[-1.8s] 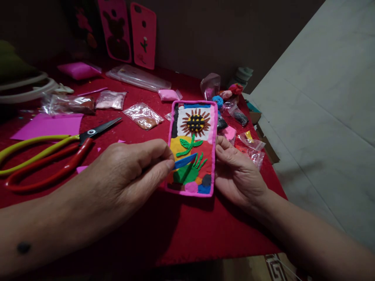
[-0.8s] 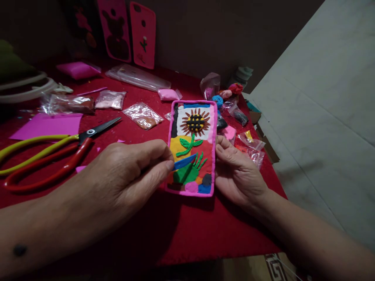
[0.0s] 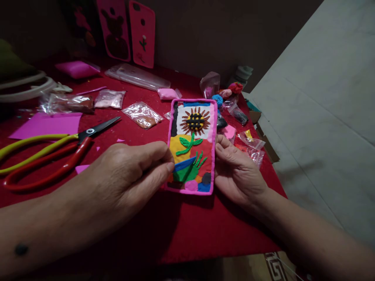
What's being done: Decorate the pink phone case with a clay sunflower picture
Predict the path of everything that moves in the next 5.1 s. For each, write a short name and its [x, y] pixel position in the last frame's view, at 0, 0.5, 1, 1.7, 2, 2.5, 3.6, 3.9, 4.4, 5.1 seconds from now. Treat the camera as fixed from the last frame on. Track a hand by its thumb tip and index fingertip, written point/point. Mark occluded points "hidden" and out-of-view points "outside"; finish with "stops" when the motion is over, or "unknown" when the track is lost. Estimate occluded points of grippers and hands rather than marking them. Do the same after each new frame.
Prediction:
left hand: [176, 164]/[177, 179] [175, 164]/[175, 181] [172, 166]/[173, 183] [174, 168]/[173, 183] [175, 169]/[172, 184] [172, 166]/[171, 183] [172, 168]/[176, 186] [173, 167]/[177, 183] [175, 171]/[179, 183] [173, 168]/[174, 185]

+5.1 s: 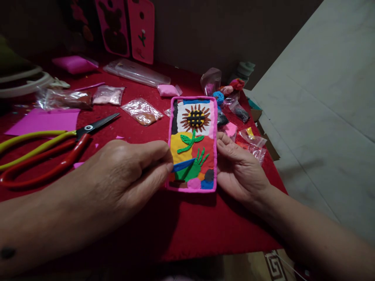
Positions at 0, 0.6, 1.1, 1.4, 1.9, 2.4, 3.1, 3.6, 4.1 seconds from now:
left hand: [173, 164]/[175, 181] [172, 169]/[178, 181] [177, 169]/[177, 183] [178, 167]/[176, 183] [174, 166]/[181, 185] [175, 162]/[174, 171] [173, 161]/[176, 180] [171, 162]/[171, 180] [171, 159]/[172, 176]

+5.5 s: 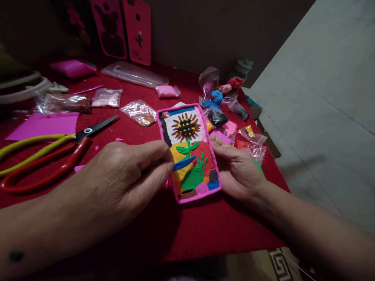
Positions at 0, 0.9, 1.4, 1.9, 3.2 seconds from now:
blue clay sculpting tool: [183, 163] [186, 171] stops
left hand: [173, 160]/[174, 178] [177, 171]/[181, 179] [178, 170]/[185, 178] [179, 172]/[181, 185] [177, 173]/[178, 186]

